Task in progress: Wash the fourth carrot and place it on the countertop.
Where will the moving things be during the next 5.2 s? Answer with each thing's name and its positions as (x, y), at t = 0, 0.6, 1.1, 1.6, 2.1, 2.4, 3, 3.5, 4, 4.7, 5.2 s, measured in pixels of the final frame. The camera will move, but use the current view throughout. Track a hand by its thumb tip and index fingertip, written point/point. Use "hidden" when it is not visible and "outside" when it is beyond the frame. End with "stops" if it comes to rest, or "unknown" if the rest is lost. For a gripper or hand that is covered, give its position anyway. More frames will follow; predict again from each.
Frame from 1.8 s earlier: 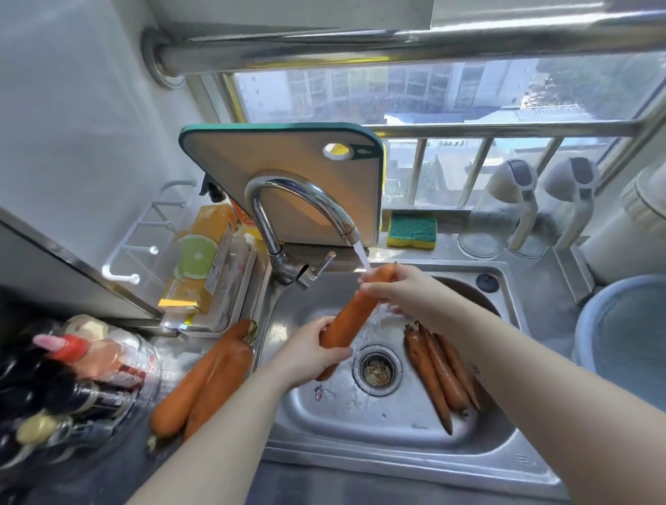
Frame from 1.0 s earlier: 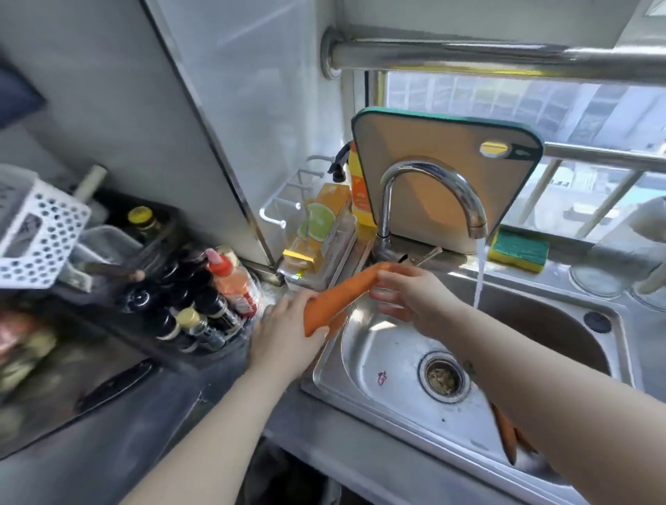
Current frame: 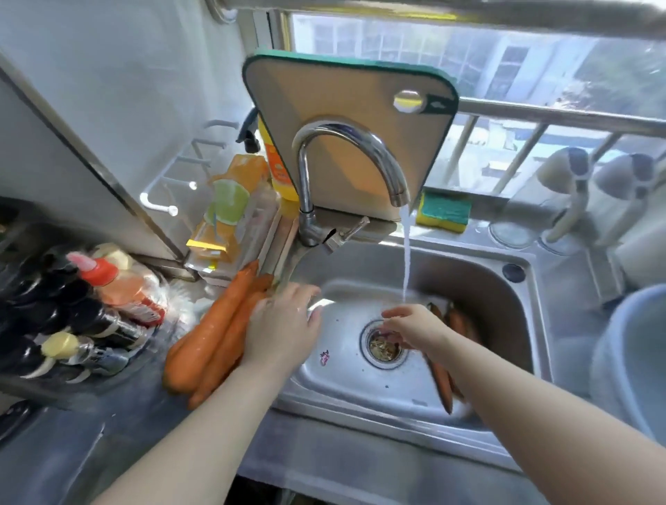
tapered carrot with dark blemishes and stem stub: (439, 370) (433, 352) (428, 355) (422, 340) (413, 325) (418, 323) (422, 324) (433, 314) (427, 317) (414, 303) (396, 303)
left hand: (318, 303)/(318, 285) (385, 332)/(385, 326) (381, 324)/(383, 319) (410, 287)/(402, 278) (388, 271)/(397, 280) (406, 273)/(403, 277) (391, 265)/(403, 277) (414, 270)/(412, 271) (404, 272)/(406, 269) (391, 310)/(405, 282) (398, 320)/(395, 308)
right hand: (385, 325)/(381, 320) (420, 335)/(437, 306) (418, 331)/(424, 320) (416, 302)/(404, 291) (401, 328)/(409, 332) (407, 328)/(415, 329) (410, 324)/(415, 326) (415, 319)/(422, 320) (410, 326)/(418, 321) (408, 299)/(424, 311) (404, 269)/(431, 245)

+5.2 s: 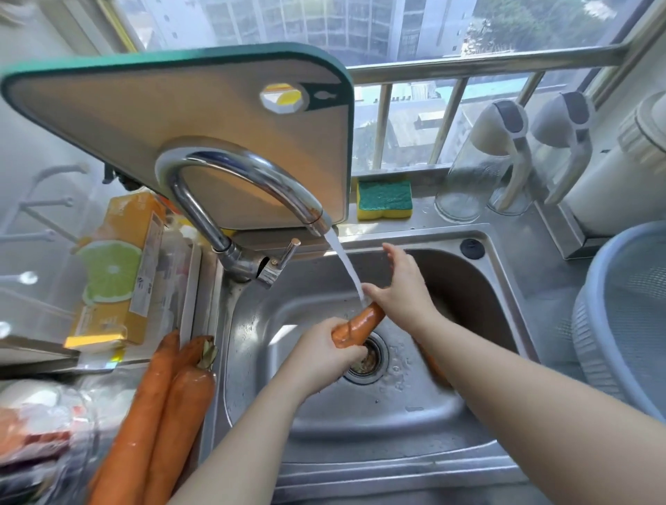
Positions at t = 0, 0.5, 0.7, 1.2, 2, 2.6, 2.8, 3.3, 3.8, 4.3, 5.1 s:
tapered carrot with dark blemishes and stem stub: (359, 326) (346, 325) (350, 324) (354, 320) (352, 329) (340, 351) (325, 350) (326, 359) (328, 355) (325, 354) (329, 364)
left hand: (365, 349)/(358, 335) (325, 312)/(344, 337) (331, 303)/(347, 326) (345, 307)/(351, 328) (355, 336)/(339, 324) (343, 371)/(332, 360) (329, 363)/(324, 369) (328, 357)/(336, 367) (329, 350)/(342, 371) (325, 340)/(349, 364) (347, 348)/(344, 350)
right hand: (357, 283)/(380, 245) (332, 316)/(337, 303) (347, 293)/(344, 300) (342, 301)/(346, 299) (367, 274)/(365, 280) (357, 279)/(347, 292) (347, 286)/(337, 285) (345, 289)/(336, 286) (343, 286)/(339, 279) (347, 283)/(332, 279) (344, 275)/(329, 285)

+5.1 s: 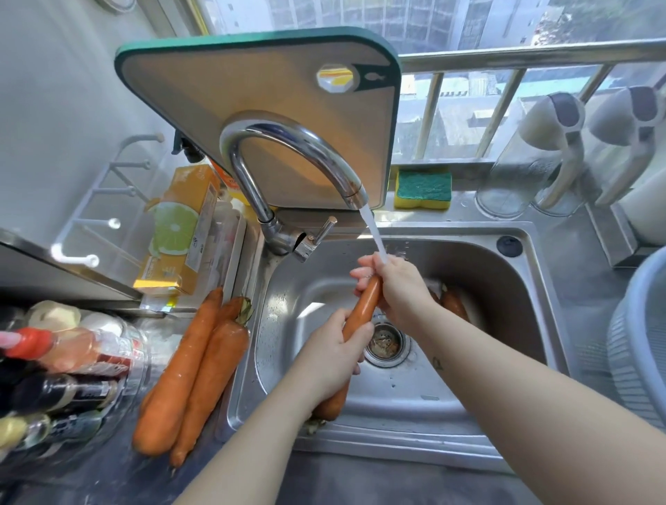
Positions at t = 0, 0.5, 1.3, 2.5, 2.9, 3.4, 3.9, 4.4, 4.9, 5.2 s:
tapered carrot with dark blemishes and stem stub: (352, 334) (349, 341) (359, 309) (374, 305) (375, 305) (383, 310) (374, 308) (384, 310) (370, 307) (385, 312)
left hand: (370, 321)/(367, 323) (365, 303)/(382, 322) (379, 254)/(384, 292) (380, 266)/(404, 276) (383, 250)/(401, 281) (386, 269)/(409, 278) (370, 252)/(399, 279) (390, 261)/(403, 263) (362, 258)/(394, 282) (385, 269)/(401, 270)
right hand: (374, 255)/(359, 263) (368, 262)/(361, 268) (387, 228)/(369, 235) (372, 263)/(366, 266) (385, 252)/(362, 266) (378, 250)/(365, 267) (375, 270)/(362, 263) (387, 228)/(363, 262) (371, 273)/(362, 269) (384, 238)/(363, 265)

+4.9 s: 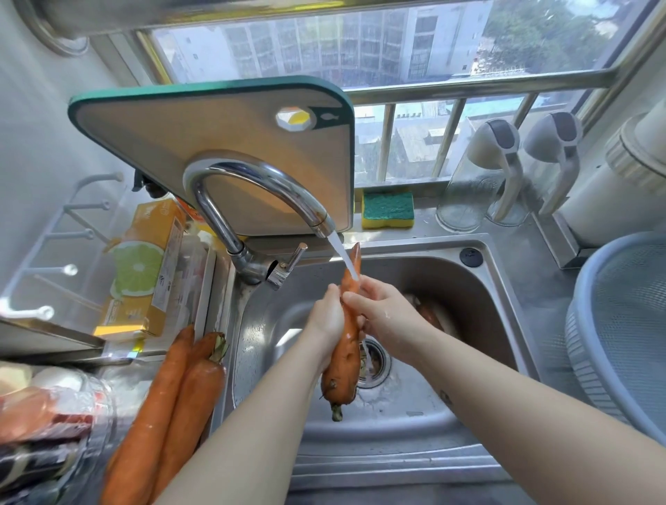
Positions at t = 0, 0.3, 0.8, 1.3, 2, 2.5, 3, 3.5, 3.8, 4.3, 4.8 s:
tapered carrot with dark blemishes and stem stub: (347, 330) (362, 333) (357, 333) (328, 351) (324, 367) (329, 363) (326, 362) (324, 348) (345, 315) (377, 292) (399, 285)
left hand: (335, 281)/(368, 303) (358, 290)/(374, 290) (350, 273)/(376, 318) (330, 298)/(343, 336) (335, 307)/(349, 341) (341, 306)/(354, 341) (334, 299)/(355, 331) (333, 301)/(352, 310) (357, 271)/(368, 307) (339, 288)/(355, 296) (344, 269)/(337, 263)
right hand: (344, 296)/(335, 293) (354, 260)/(336, 288) (350, 279)/(351, 282) (347, 262)/(336, 285) (344, 277)/(328, 283) (354, 266)/(333, 283) (338, 274)/(335, 282) (350, 270)/(334, 271) (349, 266)/(345, 272) (399, 256)/(403, 264) (422, 262)/(426, 277)

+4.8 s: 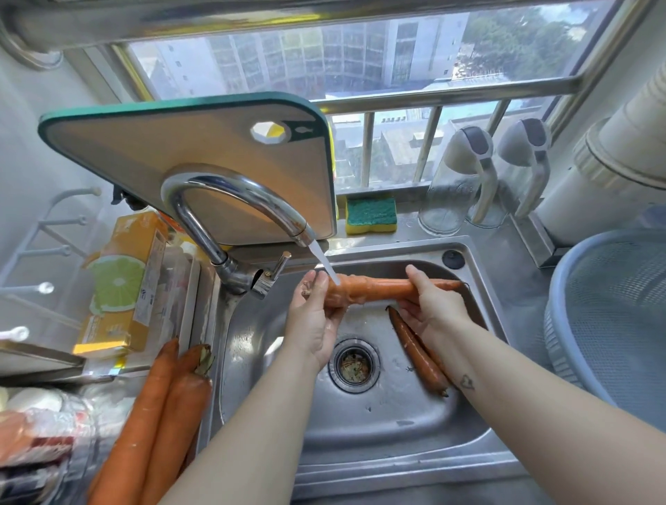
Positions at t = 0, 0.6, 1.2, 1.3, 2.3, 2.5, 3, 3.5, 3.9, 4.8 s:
tapered carrot with dark blemishes and stem stub: (383, 289) (386, 294) (378, 296) (374, 297) (335, 291) (341, 291) (367, 282) (386, 307) (384, 305) (376, 314)
left hand: (328, 276)/(322, 270) (334, 276)/(334, 267) (343, 282)/(328, 269) (344, 279)/(325, 272) (300, 301)/(309, 304) (303, 296)/(312, 302) (313, 274)/(304, 283) (350, 293)/(341, 276) (338, 275)/(334, 266) (324, 266)/(321, 252)
right hand: (404, 266)/(410, 280) (403, 275)/(405, 288) (396, 281)/(399, 296) (393, 279)/(394, 296) (324, 285)/(338, 279) (345, 284)/(343, 287) (365, 306)/(366, 265) (371, 322)/(394, 319) (365, 316)/(390, 311) (360, 317)/(375, 305)

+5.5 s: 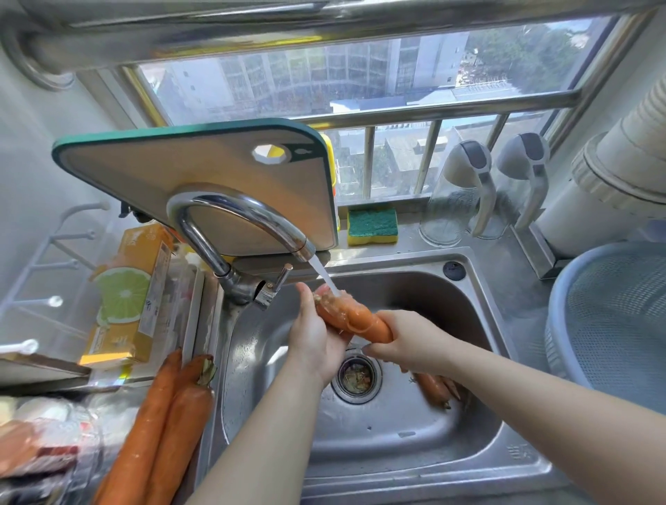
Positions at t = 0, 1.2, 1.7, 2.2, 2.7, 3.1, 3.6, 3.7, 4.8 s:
tapered carrot with dark blemishes and stem stub: (382, 332) (397, 321) (402, 313) (419, 311) (378, 301) (386, 296) (397, 285) (400, 282) (356, 296)
left hand: (304, 281)/(342, 288) (335, 287)/(334, 283) (316, 290)/(314, 282) (353, 276)/(343, 289) (348, 322)/(354, 297) (348, 294)/(357, 291) (353, 267)/(353, 288) (361, 269)/(364, 277) (344, 293)/(354, 309)
right hand: (361, 347)/(373, 339) (415, 346)/(402, 328) (387, 318)/(393, 302) (415, 314)/(410, 299) (378, 304)/(369, 285) (394, 302)/(383, 285) (409, 293)/(394, 276) (405, 284)/(392, 269) (352, 296)/(352, 291)

